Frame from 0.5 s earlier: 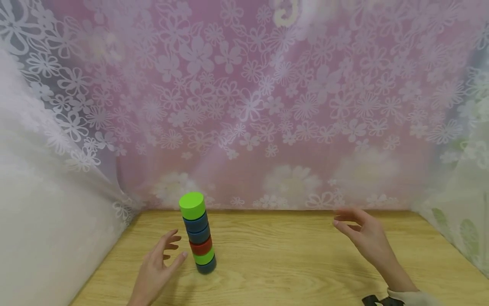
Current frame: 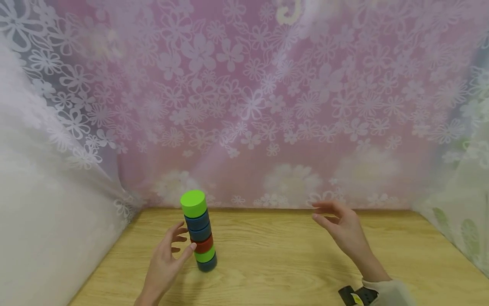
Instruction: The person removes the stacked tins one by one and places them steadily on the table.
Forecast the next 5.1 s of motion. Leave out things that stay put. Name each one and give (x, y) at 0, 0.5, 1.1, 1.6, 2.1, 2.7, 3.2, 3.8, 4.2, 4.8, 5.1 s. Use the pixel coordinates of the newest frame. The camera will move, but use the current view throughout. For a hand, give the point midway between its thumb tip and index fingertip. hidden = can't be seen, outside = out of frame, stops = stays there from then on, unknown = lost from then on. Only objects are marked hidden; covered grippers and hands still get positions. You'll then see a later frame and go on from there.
left hand: (196, 231) (194, 224) (198, 218) stops
right hand: (317, 208) (305, 206) (298, 205) (282, 203) (267, 202) (245, 202) (226, 204) (216, 202) (208, 202) (200, 200) (196, 201)

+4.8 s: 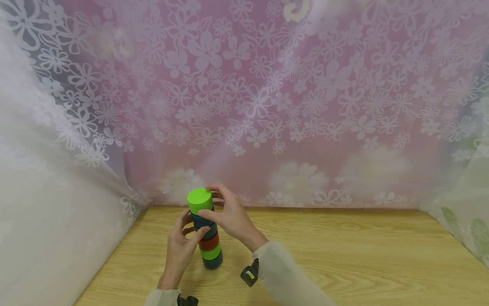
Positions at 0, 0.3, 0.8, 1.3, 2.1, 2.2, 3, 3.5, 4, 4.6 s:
green round tin: (200, 200) (200, 201) (205, 198) (213, 198) (228, 200) (230, 201) (243, 209) (251, 215) (256, 220) (259, 225)
right hand: (206, 198) (203, 199) (207, 198) (215, 199) (231, 202) (232, 203) (246, 212) (252, 218) (258, 223) (261, 228)

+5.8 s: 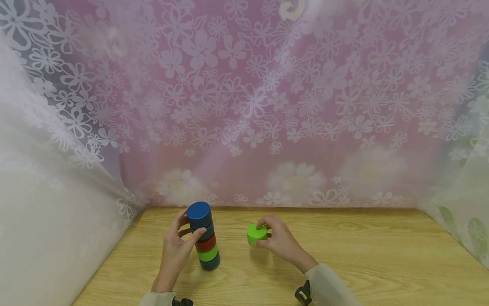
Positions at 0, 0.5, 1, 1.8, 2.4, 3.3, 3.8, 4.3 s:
green round tin: (257, 235) (258, 241) (258, 246) (260, 247) stops
left hand: (204, 218) (204, 218) (204, 218) (204, 217) (203, 217) (206, 220) (208, 222) (209, 226)
right hand: (260, 237) (261, 242) (261, 247) (262, 251) (264, 254) (248, 223) (234, 214) (216, 209)

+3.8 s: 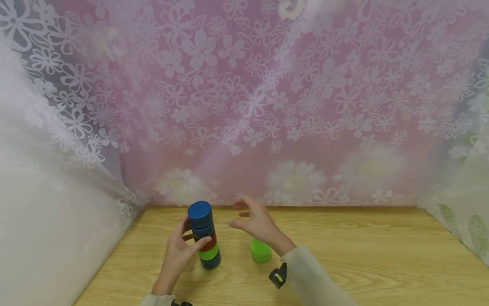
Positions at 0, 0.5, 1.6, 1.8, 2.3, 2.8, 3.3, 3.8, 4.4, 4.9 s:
blue round tin: (200, 214) (200, 214) (200, 215) (201, 214) (206, 211) (215, 211) (223, 212) (230, 216) (245, 219) (253, 222)
right hand: (234, 213) (216, 208) (201, 216) (202, 216) (208, 213) (217, 211) (225, 215) (232, 218) (246, 220) (253, 223)

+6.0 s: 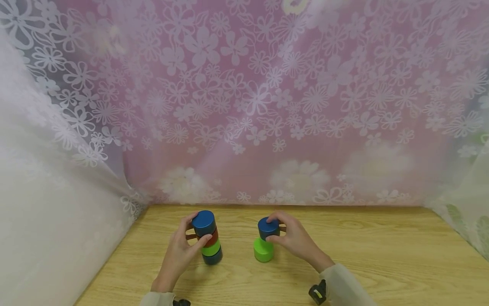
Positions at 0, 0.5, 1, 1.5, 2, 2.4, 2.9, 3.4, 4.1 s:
blue round tin: (269, 229) (278, 232) (282, 237) (284, 244) (286, 252) stops
right hand: (270, 229) (278, 232) (284, 238) (289, 246) (291, 255) (289, 256) (282, 237) (272, 218) (253, 214)

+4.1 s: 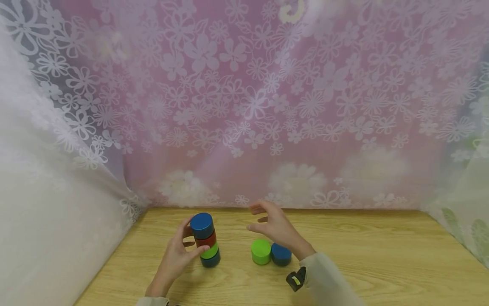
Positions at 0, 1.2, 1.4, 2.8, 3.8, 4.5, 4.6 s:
blue round tin: (202, 225) (202, 225) (202, 225) (202, 225) (205, 225) (215, 222) (218, 222)
left hand: (208, 229) (212, 236) stops
right hand: (251, 216) (226, 215) (222, 216) (207, 222) (209, 222) (219, 221) (222, 222)

